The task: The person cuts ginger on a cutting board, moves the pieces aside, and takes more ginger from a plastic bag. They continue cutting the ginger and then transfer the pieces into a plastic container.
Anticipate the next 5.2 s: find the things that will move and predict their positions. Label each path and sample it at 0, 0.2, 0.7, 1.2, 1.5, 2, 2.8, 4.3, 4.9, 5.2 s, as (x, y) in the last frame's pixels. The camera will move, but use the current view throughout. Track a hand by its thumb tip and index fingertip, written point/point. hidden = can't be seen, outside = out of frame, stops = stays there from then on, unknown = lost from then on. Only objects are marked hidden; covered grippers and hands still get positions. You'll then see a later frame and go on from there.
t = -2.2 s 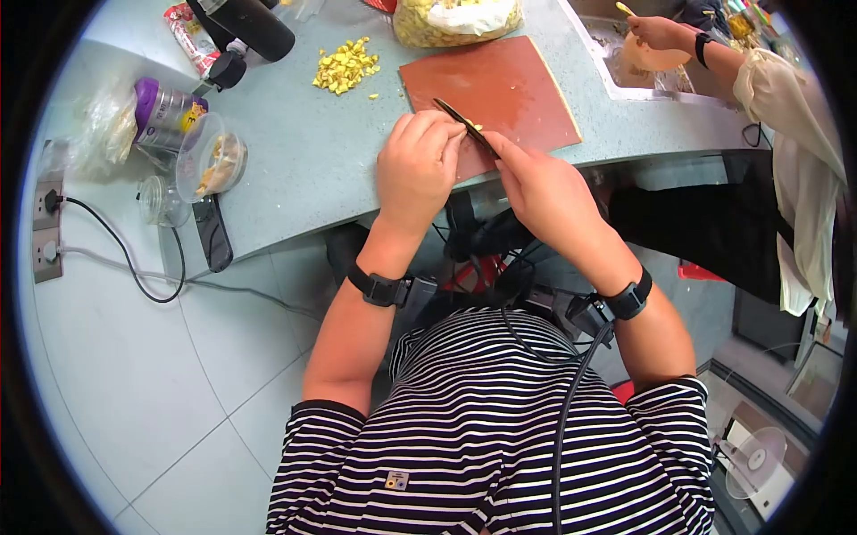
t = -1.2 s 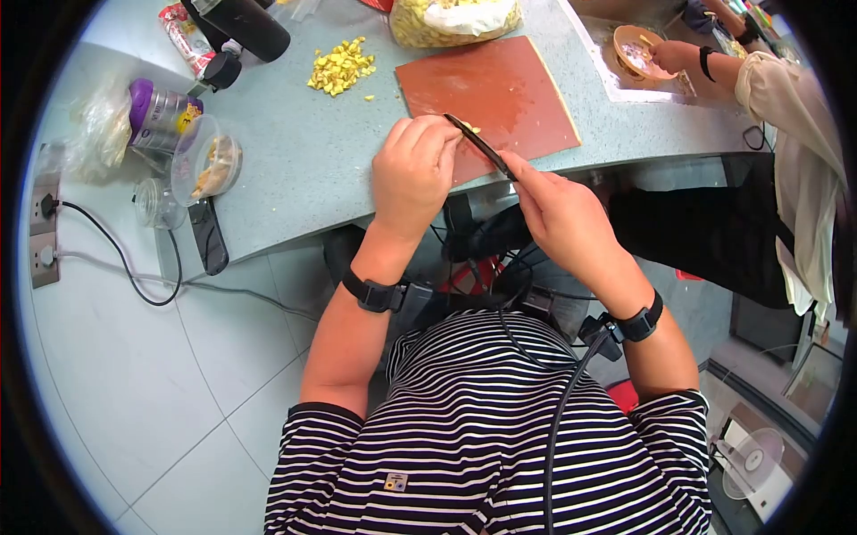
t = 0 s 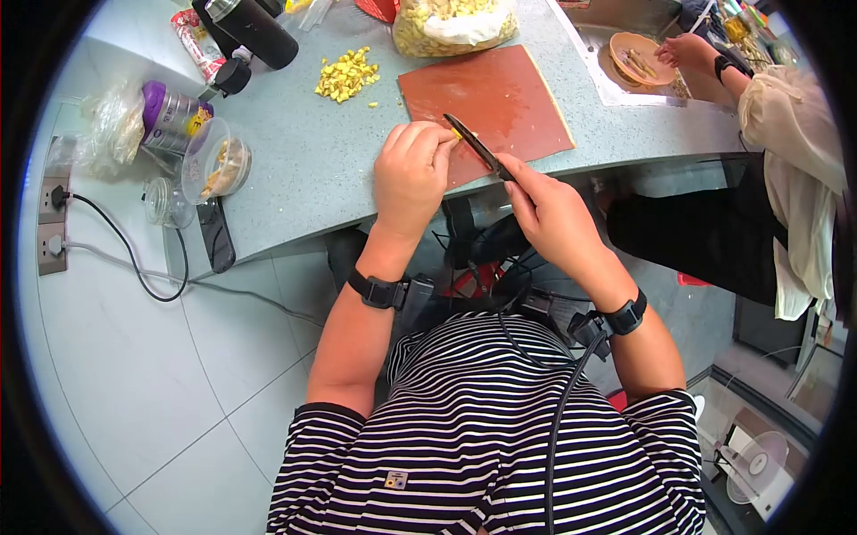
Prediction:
black kitchen knife: (489, 159) (489, 163) (489, 159) (483, 156) (490, 166) (488, 163) (491, 142) (504, 122) (522, 126) (515, 138)
small yellow ginger piece: (455, 135) (458, 134) (459, 135) (460, 135) (459, 135) (458, 135) (469, 120) (482, 117) stops
left hand: (449, 141)/(446, 138) (450, 141)/(447, 139) (453, 143)/(450, 138) (449, 139)/(447, 135) (449, 140)/(446, 136) (450, 141)/(445, 138) (464, 121)/(462, 117) (473, 102)/(473, 87) (422, 104)/(416, 88) (235, 131)/(228, 122)
right hand: (508, 189)/(497, 158) (508, 194)/(497, 162) (507, 187)/(501, 160) (500, 187)/(493, 160) (509, 197)/(500, 168) (508, 193)/(500, 165) (502, 165)/(497, 141) (516, 144)/(500, 137) (531, 146)/(514, 136) (525, 157)/(510, 149)

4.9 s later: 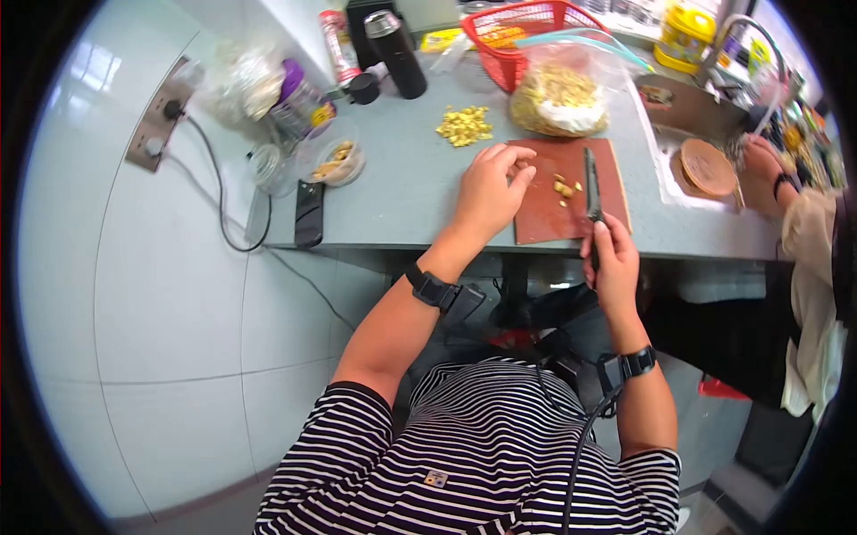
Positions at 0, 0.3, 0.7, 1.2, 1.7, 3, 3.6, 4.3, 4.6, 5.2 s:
black kitchen knife: (595, 206) (587, 215) (580, 224) (565, 235) (561, 240) (581, 237) (577, 221) (581, 221) (579, 230) (580, 233)
small yellow ginger piece: (564, 190) (564, 190) (564, 190) (565, 190) (588, 186) stops
knobby tan ginger chunk: hidden hidden hidden hidden hidden (533, 207) (533, 209) (552, 213) stops
left hand: (525, 169)/(523, 155) (371, 136)/(366, 126) (348, 148)/(346, 137) (348, 147)/(350, 142) (352, 155)/(349, 155) (527, 197)/(526, 190) (533, 210)/(536, 200) (551, 217)/(550, 207) (553, 218)/(554, 210) (557, 219)/(559, 212)
right hand: (598, 223)/(586, 213) (591, 231)/(581, 223) (583, 241)/(574, 230) (568, 254)/(562, 243) (565, 258)/(558, 249) (585, 259)/(575, 248) (586, 238)/(583, 220) (590, 243)/(590, 228) (586, 255)/(586, 235) (588, 259)/(588, 241)

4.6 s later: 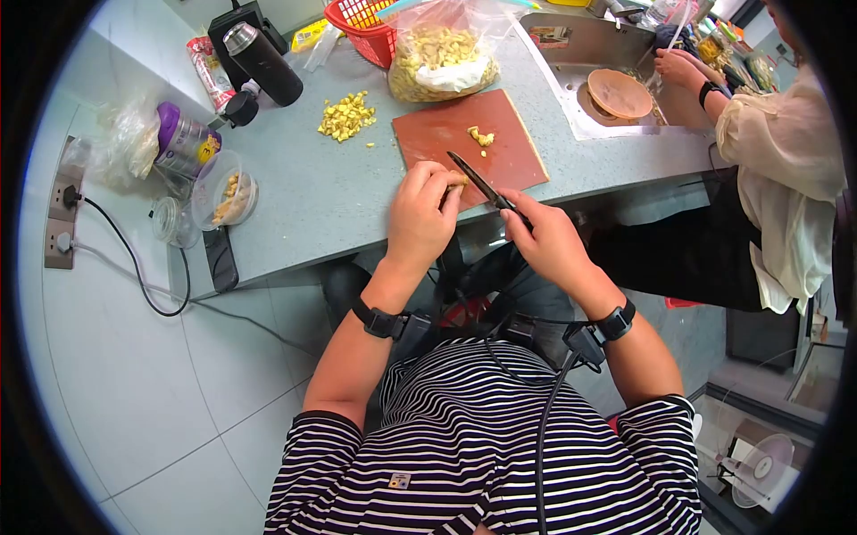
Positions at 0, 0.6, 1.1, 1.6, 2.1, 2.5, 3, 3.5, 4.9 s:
black kitchen knife: (489, 193) (491, 195) (478, 188) (487, 195) (488, 197) (480, 191) (469, 181) (466, 179) (472, 188)
right hand: (503, 217)/(498, 195) (507, 221)/(503, 201) (496, 215)/(495, 194) (503, 220)/(498, 196) (505, 224)/(501, 200) (495, 218)/(494, 196) (485, 206)/(486, 188) (482, 203)/(479, 185) (486, 211)/(474, 181)

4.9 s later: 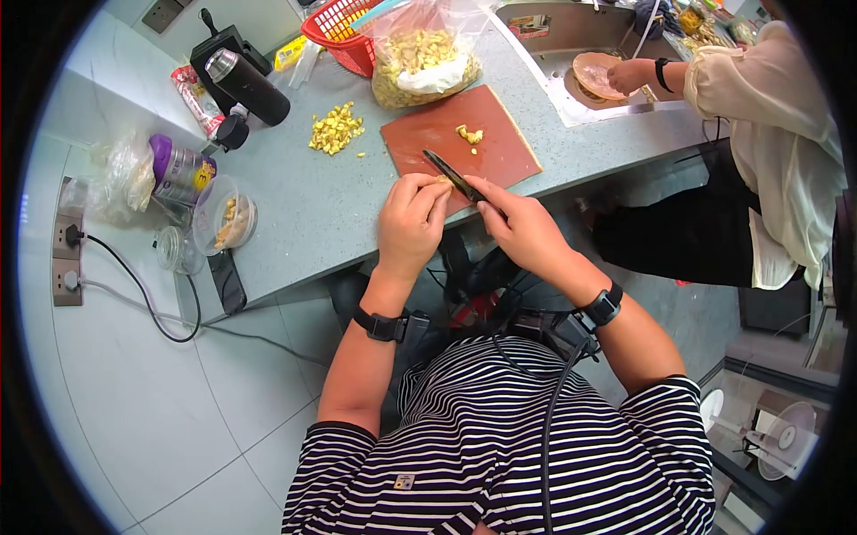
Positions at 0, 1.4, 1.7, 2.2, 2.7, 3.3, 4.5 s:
black kitchen knife: (465, 187) (462, 191) (454, 181) (441, 170) (467, 163) (470, 180) (466, 184)
right hand: (481, 208)/(467, 179) (487, 225)/(468, 187) (487, 227)/(465, 183) (465, 204)/(451, 167) (482, 189)/(470, 157) (488, 204)/(477, 170) (487, 211)/(473, 177)

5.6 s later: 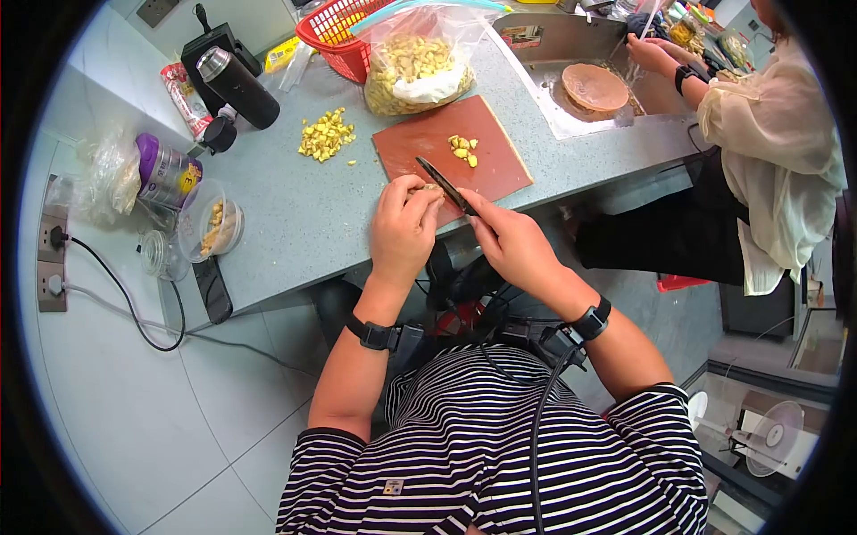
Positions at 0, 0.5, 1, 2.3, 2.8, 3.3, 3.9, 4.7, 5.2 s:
left hand: (439, 200)/(434, 193) (438, 200)/(435, 193) (433, 200)/(434, 190) (418, 196)/(421, 188) (436, 198)/(436, 188) stops
right hand: (475, 224)/(460, 188) (476, 228)/(462, 192) (455, 212)/(447, 183) (490, 221)/(479, 196) (485, 216)/(476, 189) (484, 225)/(471, 194) (472, 221)/(462, 189) (473, 209)/(464, 188) (484, 217)/(477, 192)

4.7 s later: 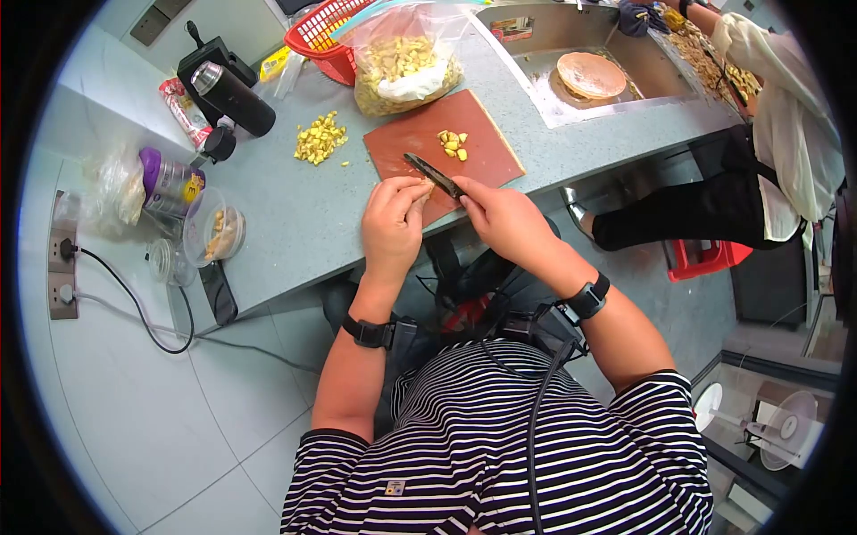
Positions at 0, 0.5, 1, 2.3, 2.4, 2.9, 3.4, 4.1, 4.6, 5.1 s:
black kitchen knife: (445, 183) (461, 189) (455, 199) (435, 181) (437, 183) (452, 182) (450, 194) (441, 189) (444, 194) (434, 185)
right hand: (464, 202)/(455, 182) (474, 210)/(467, 186) (476, 224)/(457, 185) (454, 208)/(443, 178) (457, 207)/(446, 178) (472, 207)/(461, 174) (471, 220)/(457, 188) stops

